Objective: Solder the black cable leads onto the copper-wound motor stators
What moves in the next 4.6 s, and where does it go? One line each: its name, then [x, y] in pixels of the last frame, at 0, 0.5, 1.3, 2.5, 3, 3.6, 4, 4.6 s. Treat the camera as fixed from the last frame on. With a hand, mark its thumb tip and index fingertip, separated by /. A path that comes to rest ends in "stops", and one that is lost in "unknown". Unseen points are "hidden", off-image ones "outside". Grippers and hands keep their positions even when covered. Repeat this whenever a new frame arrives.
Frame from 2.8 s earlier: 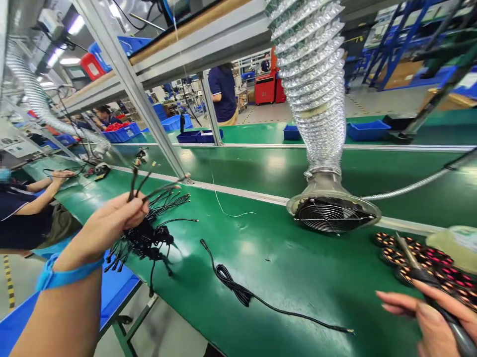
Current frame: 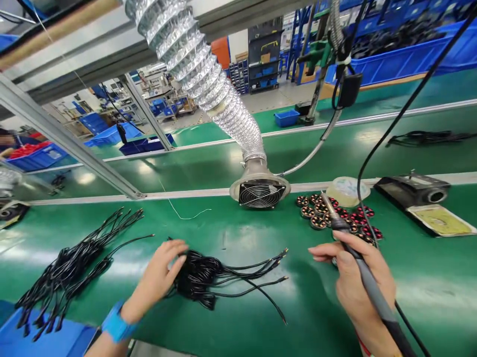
soldering iron: [364, 270] [340, 261] [338, 261] [371, 254] [325, 233] [310, 242] [290, 254] [284, 258]
bundle of black cables: [198, 275] [196, 277] [199, 275] [204, 262] stops
copper-wound motor stator: hidden hidden hidden hidden [307, 213] [297, 232] [268, 244] [269, 249]
thin silver solder wire: [176, 211] [175, 205] [172, 213] [195, 198] [197, 198] [196, 198] [189, 197] [193, 199]
left hand: [184, 254]/[190, 248] [201, 222]/[201, 226] [192, 253]/[199, 257] [258, 255]/[256, 243] [259, 264]/[257, 270] [254, 261]/[252, 267] [258, 238]/[258, 244] [260, 242]/[259, 248]
right hand: [340, 248]/[332, 235] [317, 240]/[313, 228] [317, 241]/[313, 229] [346, 230]/[340, 219] [317, 224]/[311, 220] [310, 243]/[294, 224] [277, 251]/[278, 234] [275, 258]/[272, 242]

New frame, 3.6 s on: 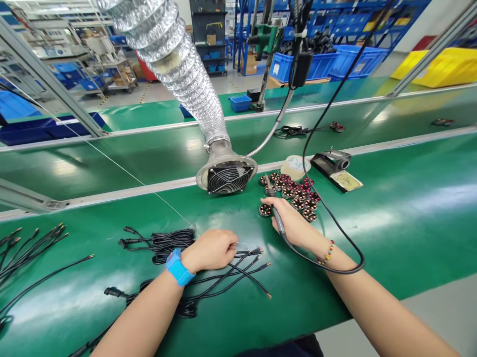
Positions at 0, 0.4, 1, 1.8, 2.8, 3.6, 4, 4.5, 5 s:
soldering iron: [277, 215] [264, 231] [258, 236] [265, 241] [269, 234] [260, 237] [260, 236] [281, 229] [279, 228]
copper-wound motor stator: [266, 209] [243, 227] [244, 231] [246, 234] [249, 228] [246, 231] [248, 229] stops
thin silver solder wire: [153, 193] [143, 192] [160, 192] [175, 192] [195, 180] [185, 189] [179, 192] [179, 191] [183, 192]
left hand: [232, 247]/[231, 254] [232, 224]/[233, 230] [235, 227]/[234, 233] [238, 220]/[234, 226] [242, 231]/[244, 233] [237, 225]/[235, 231] [237, 225]/[235, 234] [240, 237]/[241, 239] [243, 235]/[247, 241]
right hand: [278, 216]/[263, 202] [252, 231]/[251, 215] [250, 238]/[246, 224] [250, 242]/[250, 226] [251, 236]/[257, 218] [250, 237]/[244, 222] [254, 234]/[245, 222] [262, 224]/[264, 212] [259, 229]/[264, 212]

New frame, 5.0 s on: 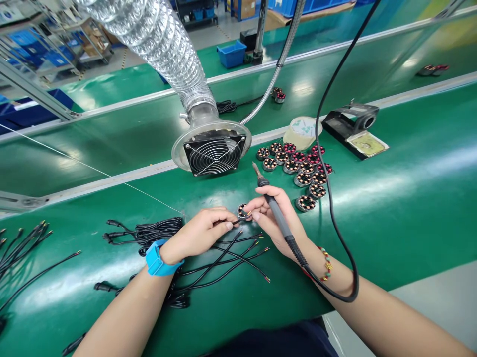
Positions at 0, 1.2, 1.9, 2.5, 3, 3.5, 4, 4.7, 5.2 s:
soldering iron: [277, 213] [270, 226] [293, 217] [309, 240] [307, 241] [306, 241] [305, 241] [289, 241] [258, 223]
thin silver solder wire: [125, 183] [119, 185] [114, 187] [114, 191] [122, 194] [124, 195] [125, 195] [120, 192] [115, 189]
left hand: [234, 223]/[240, 228] [243, 222]/[241, 230] [233, 217]/[230, 224] [228, 215]/[226, 222] [227, 215]/[227, 222] [227, 214]/[226, 221] [227, 214]/[226, 221] stops
right hand: [253, 215]/[258, 194] [247, 223]/[252, 209] [265, 201]/[259, 186] [270, 221]/[276, 221] [265, 227]/[269, 225] [265, 227]/[269, 224] [265, 227]/[269, 224] [259, 217]/[253, 201] [244, 213]/[238, 196]

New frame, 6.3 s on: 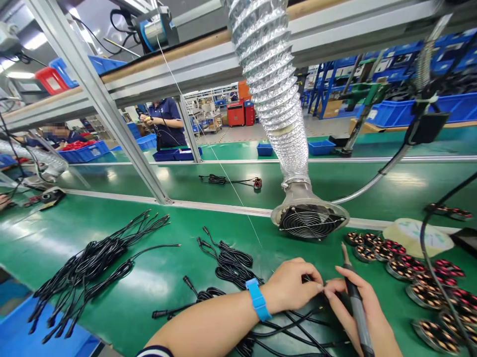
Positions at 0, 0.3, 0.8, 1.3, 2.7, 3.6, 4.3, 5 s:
soldering iron: [358, 309] [362, 312] [357, 313] [369, 319] outside [363, 320] [352, 315] [360, 314]
coiled black cable: [236, 256] [238, 256] [248, 252] [251, 252] [257, 252] stops
thin silver solder wire: [235, 191] [237, 192] [241, 215] [245, 217] [251, 227] [249, 223] [244, 222] [244, 221]
left hand: [320, 288]/[323, 291] [320, 291]/[325, 297] [310, 282]/[315, 291] [309, 284]/[314, 292] [311, 284]/[314, 291] [313, 283]/[314, 290] [322, 284]/[320, 291] [320, 287]/[322, 295]
right hand: [329, 286]/[333, 268] [328, 284]/[334, 267] [333, 294]/[332, 269] [344, 291]/[337, 266] [375, 337]/[381, 333] [339, 294]/[331, 274] [334, 295]/[327, 272] [333, 295]/[333, 273]

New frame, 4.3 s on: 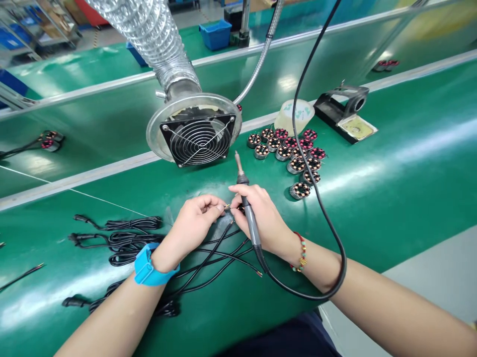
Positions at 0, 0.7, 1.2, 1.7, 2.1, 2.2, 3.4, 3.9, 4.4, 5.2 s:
soldering iron: [250, 218] [255, 214] [259, 215] [252, 215] [307, 232] [306, 250] [307, 254] [278, 229] [251, 218] [250, 218]
thin silver solder wire: [78, 192] [77, 190] [106, 178] [97, 186] [94, 187] [97, 187] [108, 190] [103, 190] [90, 190] [84, 195]
right hand: [237, 208]/[227, 192] [236, 209]/[231, 190] [240, 211]/[230, 190] [239, 204]/[228, 186] [264, 218]/[259, 202] [268, 229]/[267, 220] [266, 232]/[265, 224] [246, 210]/[235, 198] [241, 206]/[228, 192] [239, 209]/[227, 196]

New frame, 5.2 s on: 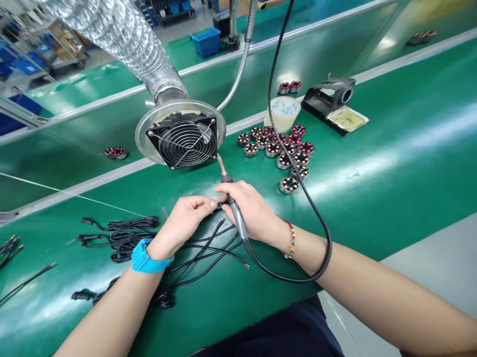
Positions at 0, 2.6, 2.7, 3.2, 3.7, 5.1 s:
soldering iron: [237, 213] hidden [342, 170] [373, 157] [314, 217] [254, 199]
copper-wound motor stator: [226, 200] [215, 190] stops
pair of copper-wound motor stators: [115, 153] outside outside [285, 158] hidden hidden
thin silver solder wire: [81, 196] [67, 227] [67, 227] [67, 227] [67, 227] [12, 223]
left hand: [219, 203]/[220, 209] [8, 135]/[28, 135] [43, 136]/[64, 132] [285, 167]/[277, 157] [105, 232]/[113, 223] [71, 221]/[76, 221]

